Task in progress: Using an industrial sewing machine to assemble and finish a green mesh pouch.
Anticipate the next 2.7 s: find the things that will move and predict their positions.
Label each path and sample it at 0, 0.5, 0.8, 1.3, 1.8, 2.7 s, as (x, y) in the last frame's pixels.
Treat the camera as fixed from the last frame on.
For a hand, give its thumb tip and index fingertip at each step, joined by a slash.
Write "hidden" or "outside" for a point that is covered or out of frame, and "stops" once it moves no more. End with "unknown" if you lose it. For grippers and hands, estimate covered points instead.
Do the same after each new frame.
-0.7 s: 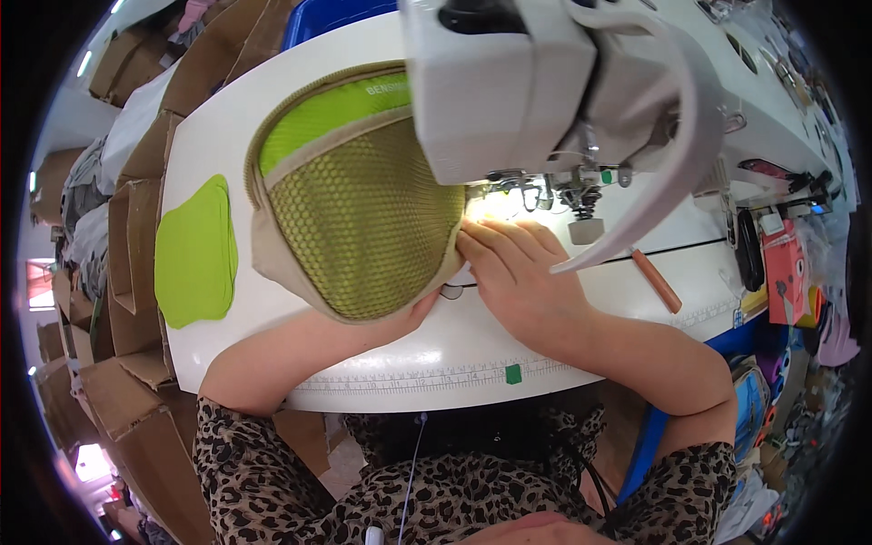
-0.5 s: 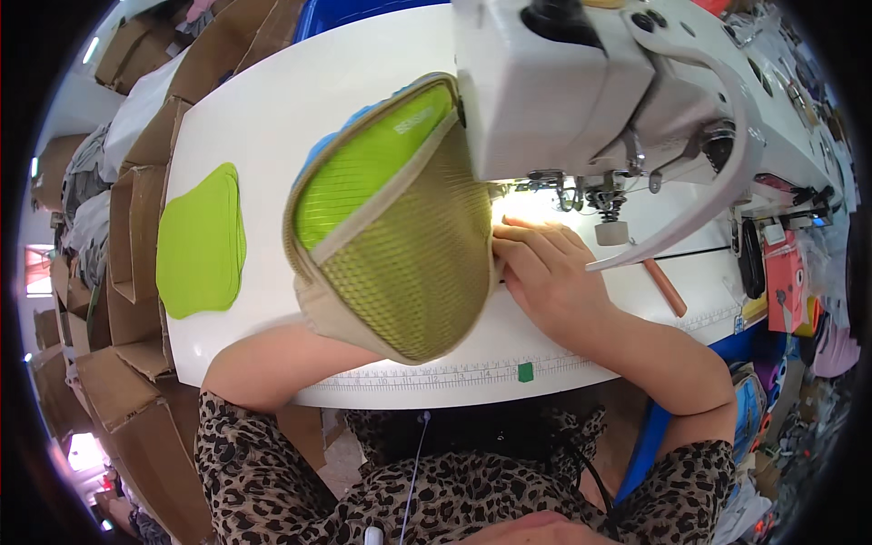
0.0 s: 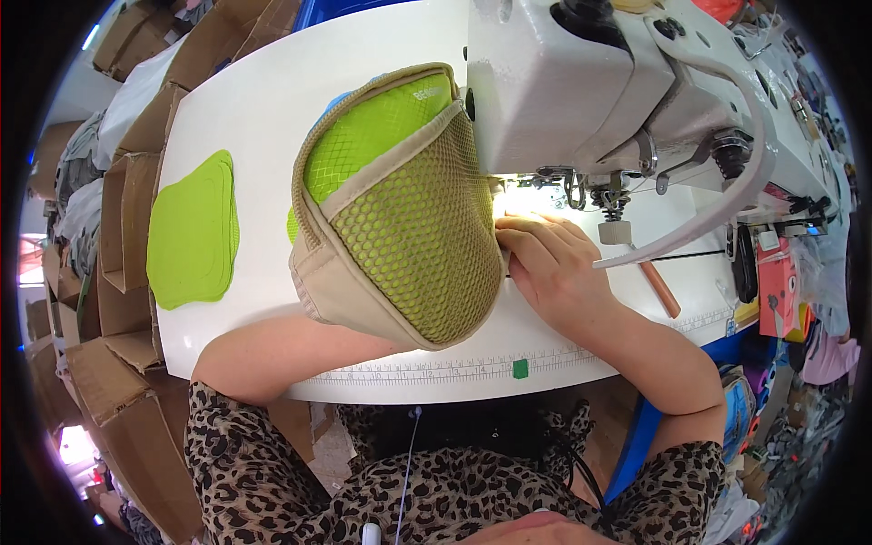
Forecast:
green mesh pouch with beige trim: (398, 211) (413, 222) (409, 216) (384, 176) (386, 168) (397, 150)
left hand: (506, 296)/(517, 249) (479, 296)/(489, 231) (485, 307)/(494, 233) (475, 273)/(470, 231) (470, 226)/(477, 218) (480, 196)/(485, 186)
right hand: (515, 259)/(505, 237) (518, 260)/(509, 242) (514, 261)/(506, 237) (507, 258)/(492, 229) (531, 227)/(522, 207) (460, 309)/(450, 248)

